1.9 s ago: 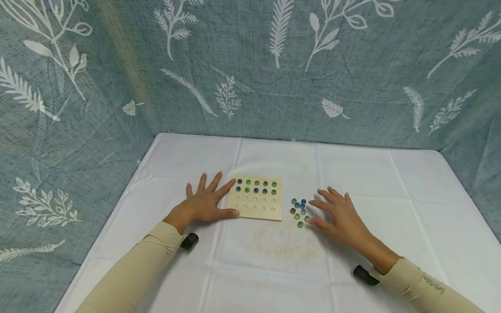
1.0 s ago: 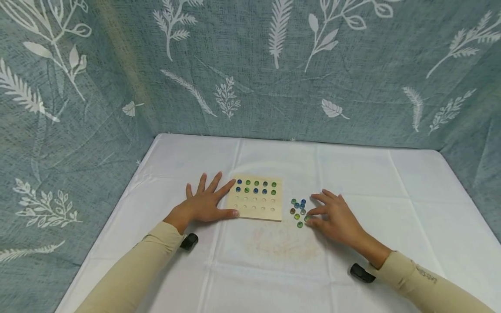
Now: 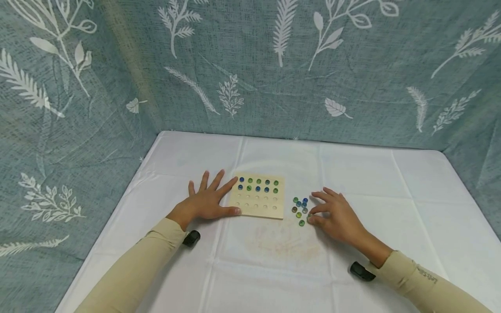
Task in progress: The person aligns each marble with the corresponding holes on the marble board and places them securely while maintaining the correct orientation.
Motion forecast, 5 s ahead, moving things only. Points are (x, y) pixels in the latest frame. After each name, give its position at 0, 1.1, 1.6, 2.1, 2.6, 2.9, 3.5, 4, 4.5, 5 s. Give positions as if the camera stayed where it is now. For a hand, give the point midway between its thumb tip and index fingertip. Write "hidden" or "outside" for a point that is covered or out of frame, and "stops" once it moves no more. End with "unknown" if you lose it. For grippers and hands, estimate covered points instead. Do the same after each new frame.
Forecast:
clear green glass marble: (309, 217) (311, 214) (309, 212) (307, 211) (304, 209) (301, 207) (294, 206) (288, 203) (281, 202) (277, 201)
right hand: (298, 217) (300, 215) (297, 214) (296, 212) (292, 209) (289, 208) (281, 205) (276, 203) (270, 201) (265, 200)

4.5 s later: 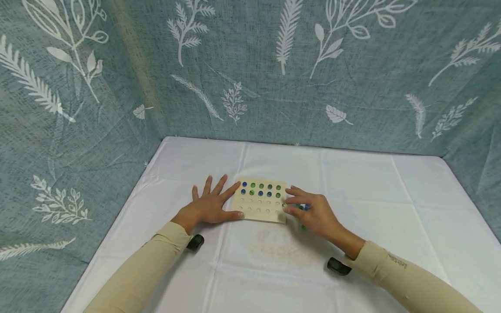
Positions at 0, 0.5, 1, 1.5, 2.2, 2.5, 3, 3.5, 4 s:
clear green glass marble: (284, 206) (279, 205) (276, 203) (270, 201) (265, 199) (263, 199) stops
right hand: (273, 205) (268, 205) (265, 202) (258, 202) unknown

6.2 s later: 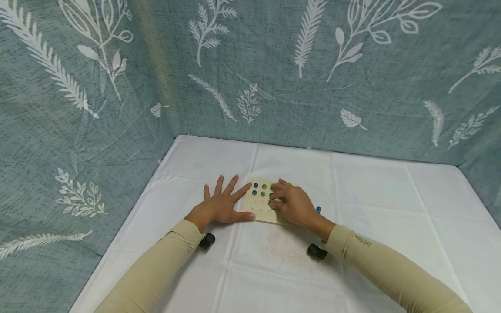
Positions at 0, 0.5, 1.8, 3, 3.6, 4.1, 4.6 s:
right hand: (260, 200) (261, 201) (282, 205) (302, 217) stops

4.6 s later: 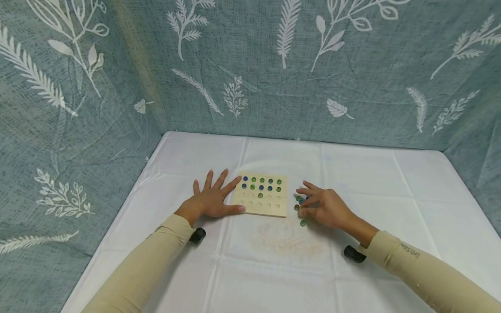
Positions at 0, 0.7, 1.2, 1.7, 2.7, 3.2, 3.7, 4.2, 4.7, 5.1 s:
yellow-green glass marble: (300, 212) (297, 209) (295, 206) (292, 204) (286, 203) (283, 203) (280, 203) (278, 203) (275, 203) (272, 203)
right hand: (288, 209) (285, 207) (283, 205) (280, 203) (274, 202) (271, 201) (269, 202) (267, 201) (264, 202) (261, 202)

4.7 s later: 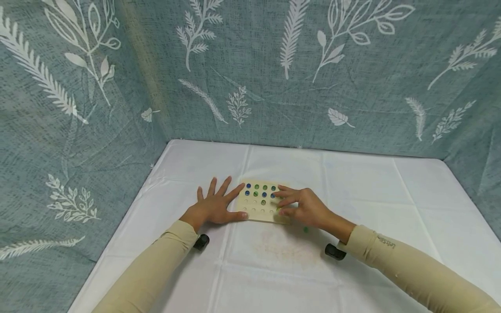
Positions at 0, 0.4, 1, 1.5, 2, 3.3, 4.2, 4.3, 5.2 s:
yellow-green glass marble: (278, 210) (276, 209) (272, 209) (270, 209) (268, 209) (262, 209) stops
right hand: (267, 208) (264, 208) (262, 208) (259, 208) (257, 209) (250, 207) stops

